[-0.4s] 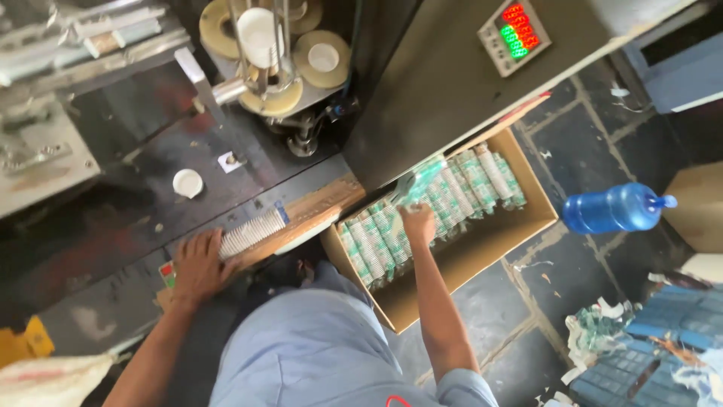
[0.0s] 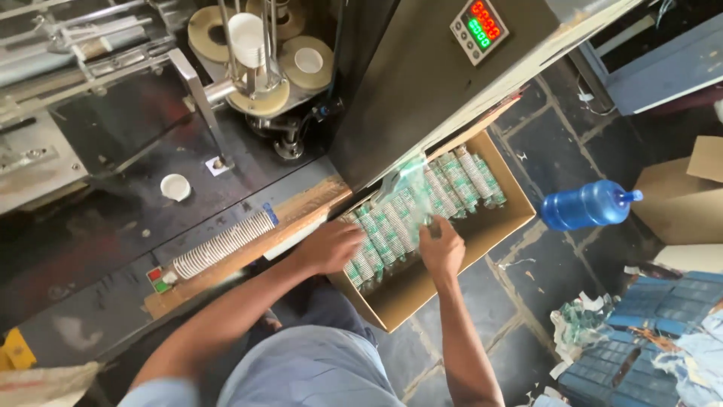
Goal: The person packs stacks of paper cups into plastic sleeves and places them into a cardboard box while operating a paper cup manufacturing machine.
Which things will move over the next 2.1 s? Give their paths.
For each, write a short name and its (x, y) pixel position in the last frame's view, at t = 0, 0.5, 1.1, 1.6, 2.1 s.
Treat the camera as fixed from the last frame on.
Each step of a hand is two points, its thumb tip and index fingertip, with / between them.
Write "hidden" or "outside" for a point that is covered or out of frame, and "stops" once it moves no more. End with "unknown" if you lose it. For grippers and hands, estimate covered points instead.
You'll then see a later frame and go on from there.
clear plastic sleeve with green print: (413, 190) (630, 121) (307, 272) (195, 321) (146, 333)
left hand: (353, 249)/(363, 238) (403, 192)/(402, 162) (305, 283)/(297, 268) (169, 318)/(175, 311) (129, 315)/(136, 307)
right hand: (422, 230)/(427, 219) (497, 231)/(498, 227) (308, 288)/(298, 256) (192, 303)/(194, 299) (143, 300)/(144, 315)

